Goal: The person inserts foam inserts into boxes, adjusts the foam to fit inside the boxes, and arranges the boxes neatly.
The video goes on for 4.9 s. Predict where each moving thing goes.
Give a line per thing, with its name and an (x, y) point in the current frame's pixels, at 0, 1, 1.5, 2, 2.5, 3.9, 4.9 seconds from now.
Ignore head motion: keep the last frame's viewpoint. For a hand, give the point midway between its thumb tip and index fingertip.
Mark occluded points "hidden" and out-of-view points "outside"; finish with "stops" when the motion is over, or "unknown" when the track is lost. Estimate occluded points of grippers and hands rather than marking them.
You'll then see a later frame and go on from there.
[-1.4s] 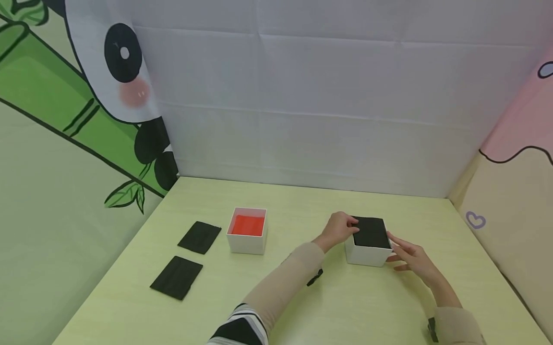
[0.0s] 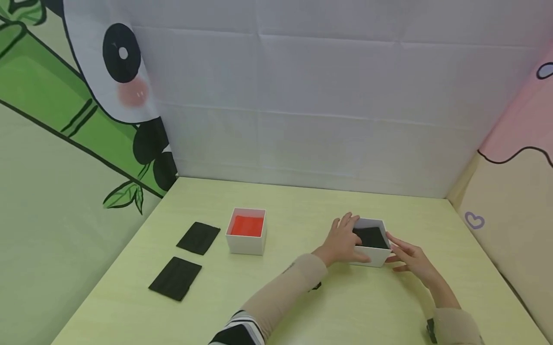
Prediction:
left hand: (357, 252) (370, 254) (376, 246) (375, 249) (373, 248) (373, 244) (366, 241)

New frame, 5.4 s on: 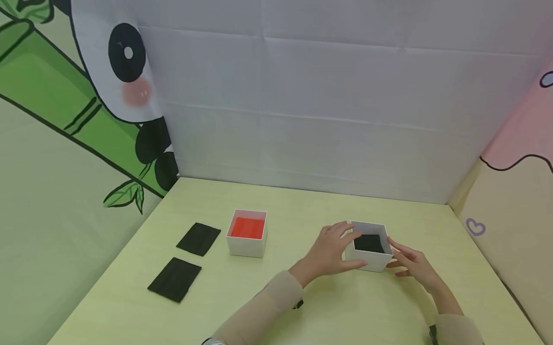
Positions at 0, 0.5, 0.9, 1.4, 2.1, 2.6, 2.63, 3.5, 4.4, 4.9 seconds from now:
left hand: (354, 248) (339, 254) (330, 260) (304, 272) (260, 275) (225, 266) (223, 265) (176, 258) (172, 269) (168, 274)

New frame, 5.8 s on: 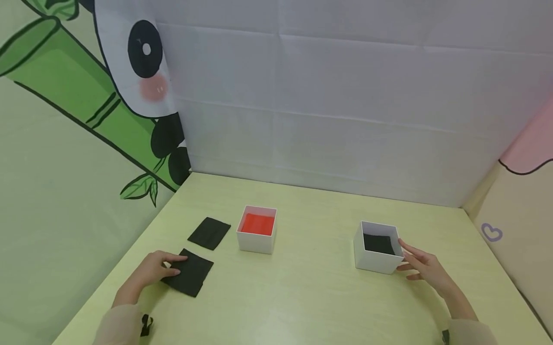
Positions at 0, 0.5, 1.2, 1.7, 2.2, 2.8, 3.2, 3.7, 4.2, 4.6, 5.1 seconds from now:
black square foam insert: (188, 272) (200, 270) (224, 275) (249, 275) (269, 273) (298, 270) (316, 262) (339, 252) (357, 241) (370, 231) (379, 231)
left hand: (178, 264) (188, 260) (211, 263) (232, 264) (252, 262) (278, 260) (297, 255) (322, 247) (338, 236) (351, 228) (360, 226)

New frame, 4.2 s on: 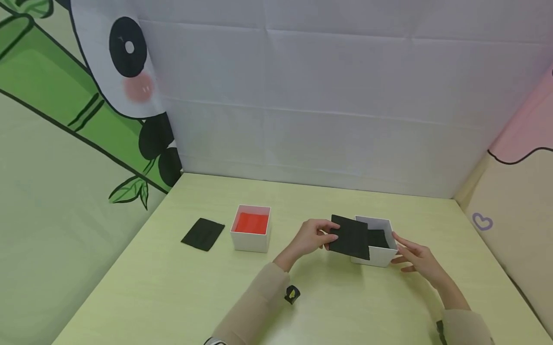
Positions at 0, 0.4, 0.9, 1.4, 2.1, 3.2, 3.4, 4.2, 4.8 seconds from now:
black square foam insert: (349, 237) (362, 227) (371, 226) (372, 229) (373, 230) (376, 232) (375, 232) (375, 236) (375, 237)
left hand: (331, 232) (344, 223) (353, 221) (356, 224) (355, 218) (355, 221) (355, 225) (363, 238) (360, 248)

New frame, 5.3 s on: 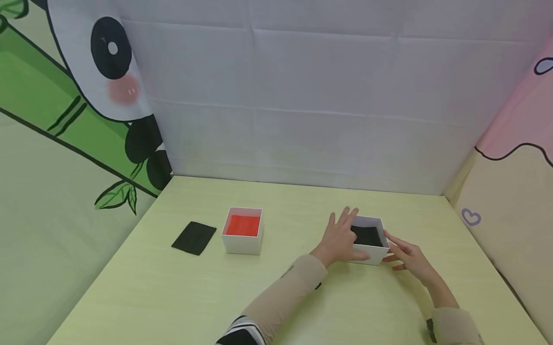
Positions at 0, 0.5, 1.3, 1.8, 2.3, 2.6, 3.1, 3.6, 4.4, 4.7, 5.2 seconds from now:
left hand: (351, 250) (365, 251) (368, 254) (370, 251) (371, 248) (367, 250) (358, 257) (337, 260) (310, 258) (299, 261) (278, 269)

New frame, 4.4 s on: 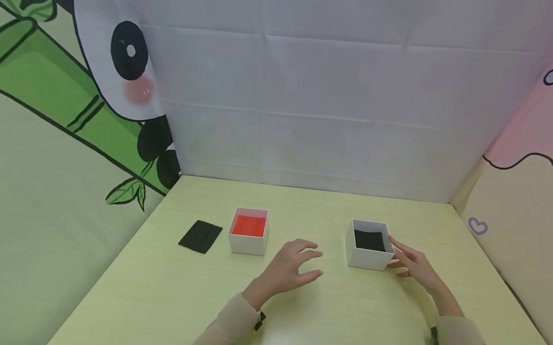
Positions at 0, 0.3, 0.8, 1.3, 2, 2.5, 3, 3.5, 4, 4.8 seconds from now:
left hand: (314, 263) (302, 265) (281, 272) (259, 270) (229, 258) (203, 252) (193, 236) (190, 232) (188, 235) (188, 238)

